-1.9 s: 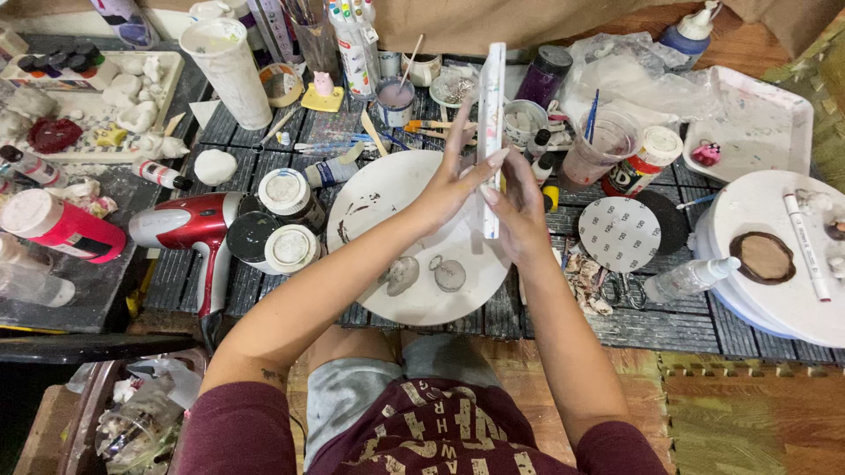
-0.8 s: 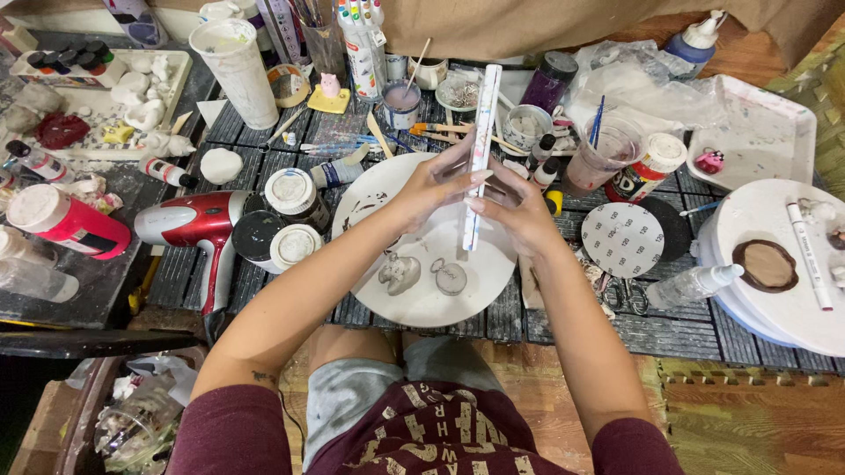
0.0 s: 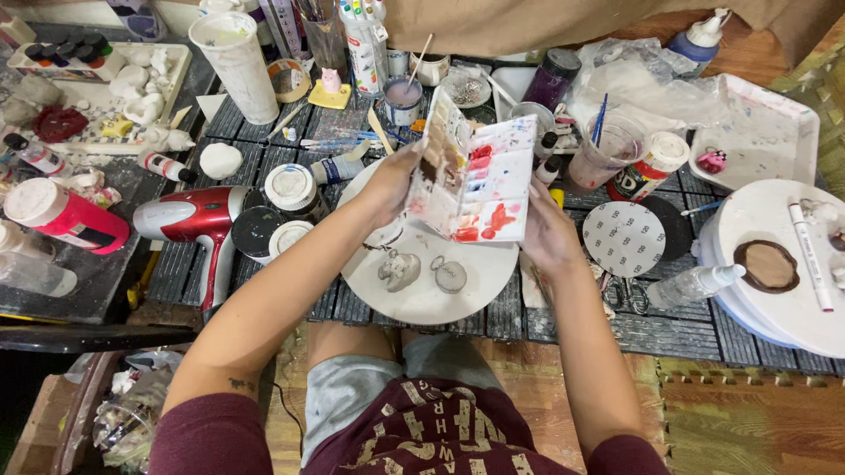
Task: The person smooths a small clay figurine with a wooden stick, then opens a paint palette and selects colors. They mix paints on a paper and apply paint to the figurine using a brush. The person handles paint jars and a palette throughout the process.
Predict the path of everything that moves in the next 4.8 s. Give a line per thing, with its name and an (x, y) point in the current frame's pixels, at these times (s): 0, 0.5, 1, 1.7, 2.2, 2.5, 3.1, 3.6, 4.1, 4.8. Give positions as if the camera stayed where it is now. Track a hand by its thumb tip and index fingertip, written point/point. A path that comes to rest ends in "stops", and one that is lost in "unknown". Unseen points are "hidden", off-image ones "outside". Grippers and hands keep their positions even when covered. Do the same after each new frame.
white folding paint palette: (473, 172) (459, 174) stops
small yellow paint jar: (557, 198) hidden hidden (553, 198) (583, 200) (488, 270) (454, 319) (447, 316) (451, 318) (474, 318)
left hand: (421, 144)/(440, 150) (386, 150)/(410, 163) (387, 224)/(394, 209) (412, 261)/(417, 243) (410, 267)/(414, 243) (479, 293)/(475, 262) (436, 300)/(438, 319) (428, 288)/(442, 302) (430, 303)/(438, 329) (475, 339)/(467, 314)
right hand: (534, 192)/(518, 169) (527, 189)/(522, 168) (569, 203)/(562, 198) (553, 224)/(567, 171) (565, 216)/(602, 187) (475, 284)/(525, 256) (468, 314)/(472, 303) (456, 341)/(464, 317) (455, 343)/(469, 297) (502, 308)/(492, 306)

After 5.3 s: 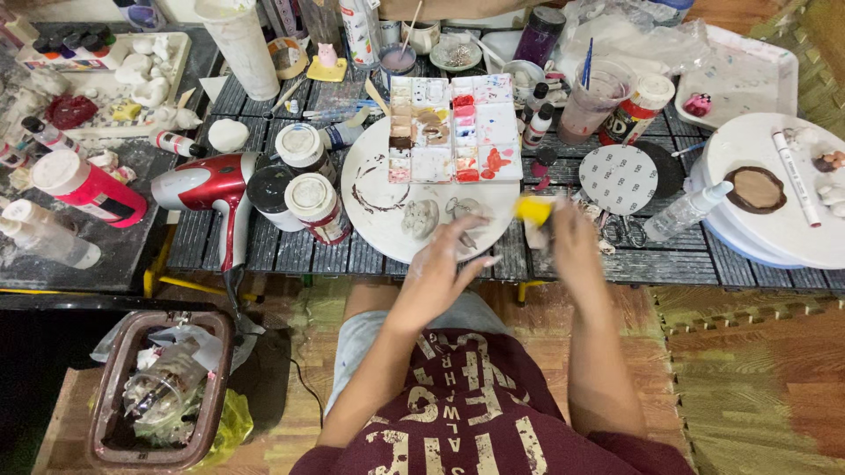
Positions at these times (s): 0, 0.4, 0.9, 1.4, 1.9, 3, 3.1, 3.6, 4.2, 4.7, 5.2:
small yellow paint jar: (535, 210) (570, 171) stops
dark red paint jar: (319, 211) (319, 211) (317, 213) (322, 210) (320, 209) (316, 233) (324, 233) (348, 226) (386, 213) stops
white jar lid: (310, 197) (310, 197) (310, 197) (313, 194) (311, 193) (304, 217) (314, 218) (342, 205) (395, 193) stops
small white bottle with black cap: (539, 125) (539, 125) (539, 125) (539, 125) (539, 125) (539, 125) (539, 125) (539, 125) (539, 125) (568, 151) (582, 137)
gray clay figurine: (420, 218) (420, 218) (420, 218) (416, 215) (364, 194) (363, 183) stops
left hand: (490, 262)/(476, 214) (372, 212)/(330, 185) (340, 215)/(265, 205) (340, 215)/(281, 203) (338, 223)/(283, 214) (346, 240)/(290, 244) (354, 241)/(298, 244) (376, 239)/(314, 221) (405, 231)/(353, 198) (415, 230)/(364, 197) (414, 230)/(364, 196)
right hand: (560, 205)/(538, 222) (568, 178)/(576, 156) (537, 170)/(548, 137) (407, 242)/(401, 188) (379, 221)/(351, 167) (491, 222)/(518, 190) (485, 241)/(513, 211) (485, 250)/(518, 222) (505, 219)/(515, 190) (598, 158)/(580, 144) (601, 148)/(604, 131)

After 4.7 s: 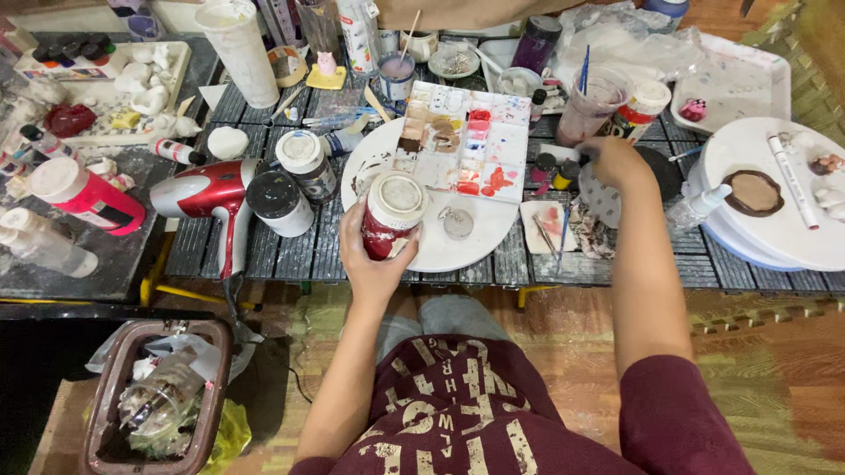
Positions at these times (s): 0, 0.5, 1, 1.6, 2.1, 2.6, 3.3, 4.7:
dark red paint jar: (391, 219) (389, 215) (401, 210) (442, 222) (420, 256) (385, 212) (367, 222) (387, 228)
white jar lid: (397, 198) (395, 194) (408, 190) (458, 192) (463, 218) (580, 198) (508, 235) (509, 236)
small white bottle with black cap: (565, 154) (579, 141) (583, 149) (585, 141) stops
left hand: (415, 232)/(364, 200) (413, 232)/(364, 199) (423, 229)/(375, 189) (454, 248)/(420, 184) (406, 284)/(466, 253) (405, 249)/(397, 193) (411, 233)/(362, 198) (419, 237)/(371, 199)
right hand: (594, 161)/(576, 147) (597, 151)/(600, 134) (589, 133)/(612, 133) (444, 211)/(459, 166) (463, 256)/(431, 195) (565, 228)/(596, 152) (569, 237)/(575, 224) (501, 262)/(528, 208)

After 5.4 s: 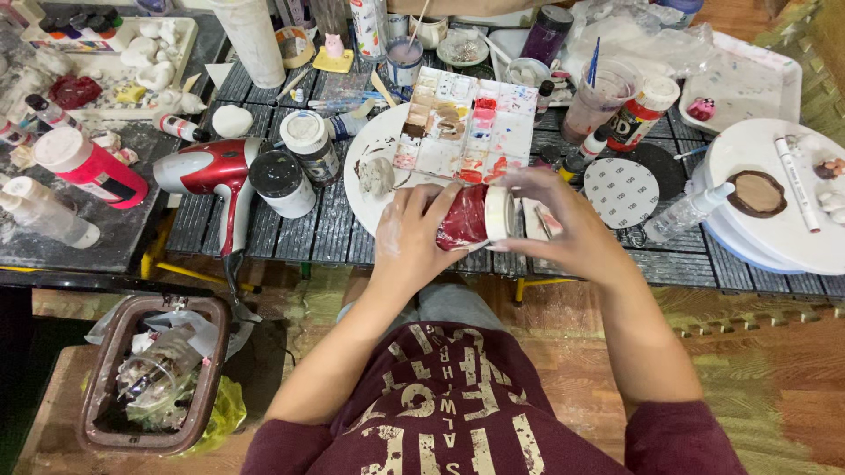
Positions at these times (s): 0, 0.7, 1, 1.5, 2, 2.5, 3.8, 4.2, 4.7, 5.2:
dark red paint jar: (466, 218) (423, 264) (419, 234) (339, 162) (314, 201) (317, 191) (300, 192) stops
white jar lid: (499, 215) (467, 242) (446, 195) (336, 130) (301, 174) (303, 172) (289, 177) stops
white paint jar: (284, 186) (284, 186) (284, 186) (284, 186) (284, 186) (277, 182) (342, 192) (452, 181) (460, 167) (431, 172)
black jar lid: (276, 173) (276, 173) (276, 173) (276, 173) (276, 173) (270, 166) (354, 157) (490, 167) (506, 163) (573, 214)
left hand: (468, 247)/(456, 184) (422, 273)/(470, 253) (430, 253)/(444, 207) (363, 189)/(314, 132) (318, 217)/(253, 179) (303, 201)/(246, 176) (373, 221)/(302, 175) (407, 159)/(433, 143) (407, 136)/(443, 135) (387, 148)/(421, 139)
right hand: (503, 245)/(514, 171) (480, 267)/(442, 216) (444, 215)/(417, 171) (322, 143)/(349, 113) (287, 193)/(288, 151) (299, 199)/(290, 154) (359, 166)/(341, 128) (465, 179)/(477, 126) (503, 212)/(505, 113) (561, 236)/(592, 173)

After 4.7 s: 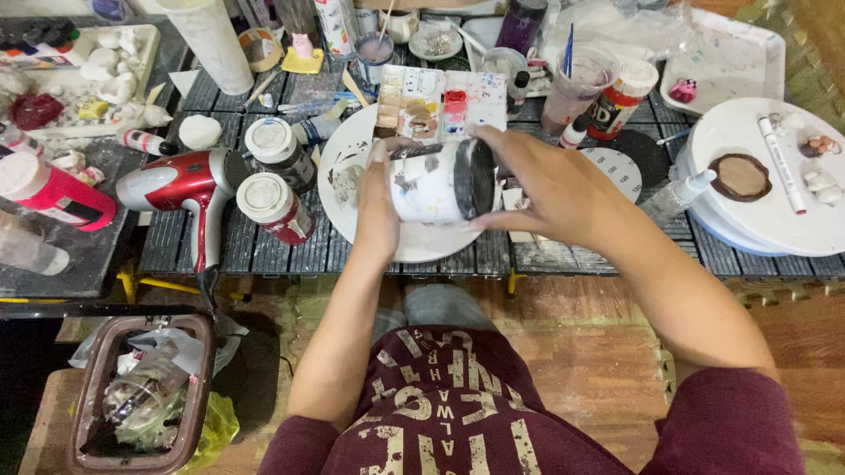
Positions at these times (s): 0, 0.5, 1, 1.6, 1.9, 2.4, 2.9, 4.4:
white paint jar: (433, 182) (408, 185) (386, 191) (392, 188) (392, 189) (380, 192) (376, 199) (381, 204)
black jar lid: (477, 178) (553, 216) (515, 216) stops
blue paintbrush: hidden hidden (547, 221) (552, 218) (550, 216) (593, 204) (603, 69) (583, 81)
left hand: (376, 155)/(413, 150) (360, 164)/(394, 153) (340, 177)/(374, 162) (344, 176)/(371, 159) (344, 175)/(374, 161) (334, 176)/(366, 162) (330, 182)/(364, 169) (340, 188)/(367, 175)
right hand: (474, 231)/(469, 131) (542, 243)/(569, 178) (558, 252)/(570, 241) (552, 236)/(570, 224) (549, 227)/(558, 210) (595, 207)/(593, 200) (604, 71)/(612, 62) (582, 86)/(580, 81)

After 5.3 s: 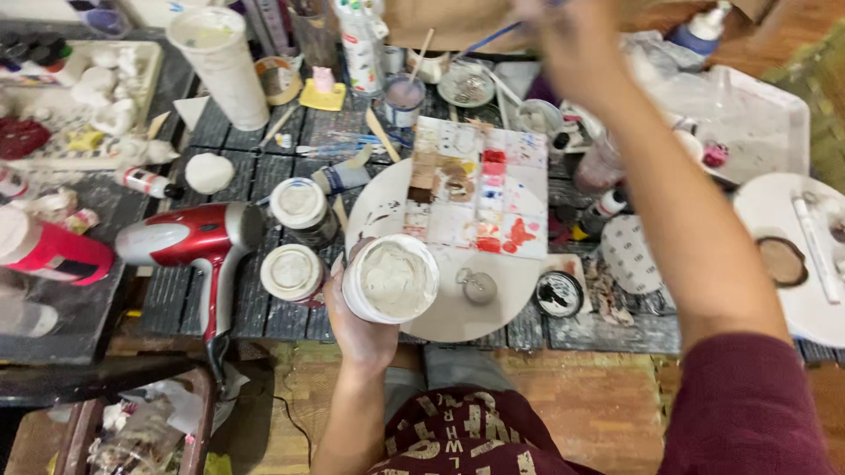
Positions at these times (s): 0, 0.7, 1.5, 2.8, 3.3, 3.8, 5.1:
white paint jar: (389, 280) (376, 267) (381, 267) (366, 282) (321, 335) (313, 344) (377, 296)
blue paintbrush: (494, 37) (415, 64) (427, 44) (507, 29) (588, 179) (664, 322) (622, 289)
left hand: (338, 267)/(374, 240) (316, 258)/(353, 231) (322, 261)/(357, 237) (309, 286)/(358, 253) (283, 366)/(324, 307) (320, 373)/(317, 337) (551, 358)/(531, 306)
right hand: (533, 18)/(537, 18) (407, 45)/(411, 61) (425, 17)/(429, 37) (554, 12)/(556, 25) (768, 329)/(744, 316) (715, 349)/(687, 335) (594, 333)/(594, 330)

